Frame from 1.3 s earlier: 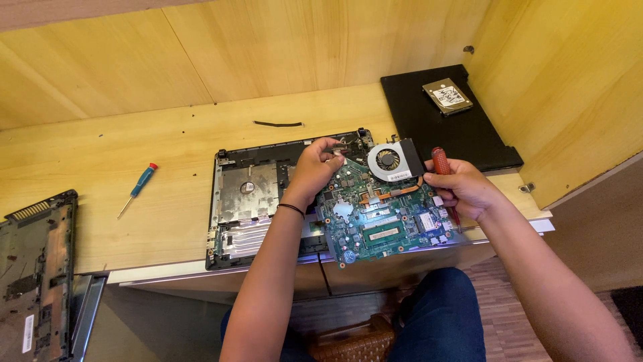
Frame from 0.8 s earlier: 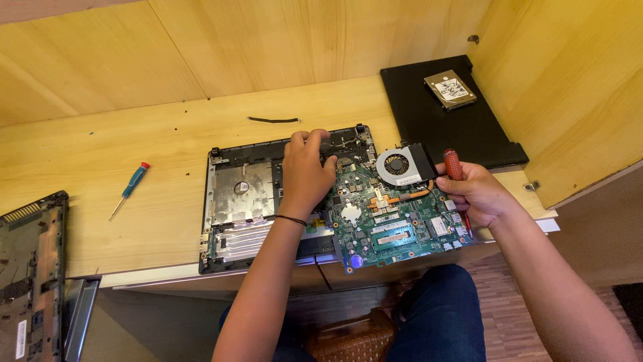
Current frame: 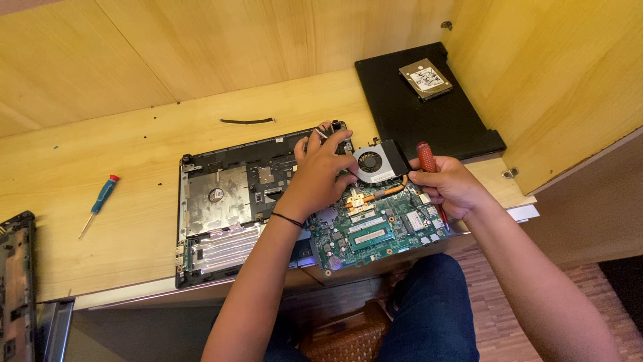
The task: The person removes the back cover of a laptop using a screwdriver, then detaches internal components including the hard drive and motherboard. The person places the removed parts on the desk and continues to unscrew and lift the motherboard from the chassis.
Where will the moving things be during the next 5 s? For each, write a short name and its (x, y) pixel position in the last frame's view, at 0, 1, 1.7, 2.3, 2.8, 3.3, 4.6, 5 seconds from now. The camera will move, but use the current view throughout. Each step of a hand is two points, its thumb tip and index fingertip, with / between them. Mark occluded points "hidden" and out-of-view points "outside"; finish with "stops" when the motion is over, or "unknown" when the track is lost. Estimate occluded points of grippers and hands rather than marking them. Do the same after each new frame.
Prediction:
red-handled screwdriver: (433, 181) (432, 179) (431, 180) (429, 180) (430, 181) (430, 181) (434, 235) (422, 220)
left hand: (355, 180)/(353, 176) (356, 188)/(363, 187) (364, 188)/(364, 187) (370, 186)/(369, 184) (373, 191)/(373, 191) (383, 177)/(383, 179) (415, 255)/(412, 222) (413, 256)/(410, 228)
right hand: (411, 177)/(408, 168) (409, 177)/(409, 167) (408, 178)/(408, 169) (408, 180)/(406, 170) (408, 180)/(406, 170) (407, 179)/(406, 169) (436, 233)/(419, 232) (438, 215)/(409, 213)

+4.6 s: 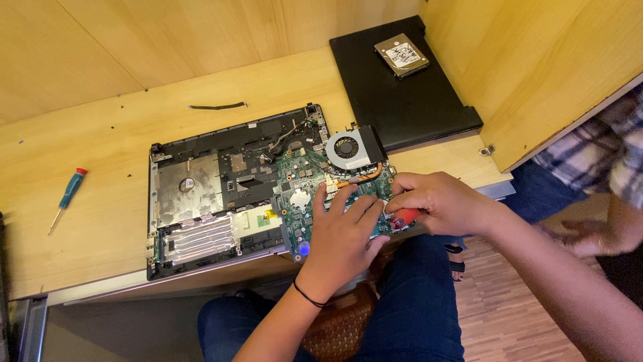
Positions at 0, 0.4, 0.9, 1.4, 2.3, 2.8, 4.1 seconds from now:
green motherboard with fan: (336, 195) (336, 195) (335, 195) (336, 195) (321, 223) (374, 292) (338, 230)
red-handled screwdriver: (404, 216) (392, 202) (398, 208) (370, 145) (428, 235) (477, 297) (409, 186)
open black laptop chassis: (241, 188) (241, 188) (241, 188) (241, 188) (241, 188) (241, 188) (220, 121)
left hand: (385, 237)/(380, 204) (384, 238)/(379, 210) (382, 237)/(380, 207) (375, 234)/(384, 210) (346, 284)/(353, 271) outside (254, 171)/(246, 147)
right hand: (406, 214)/(389, 214) (408, 196)/(379, 195) (411, 210)/(391, 208) (366, 159)/(359, 152) (409, 220)/(400, 199) (454, 289)/(447, 269) (390, 187)/(394, 180)

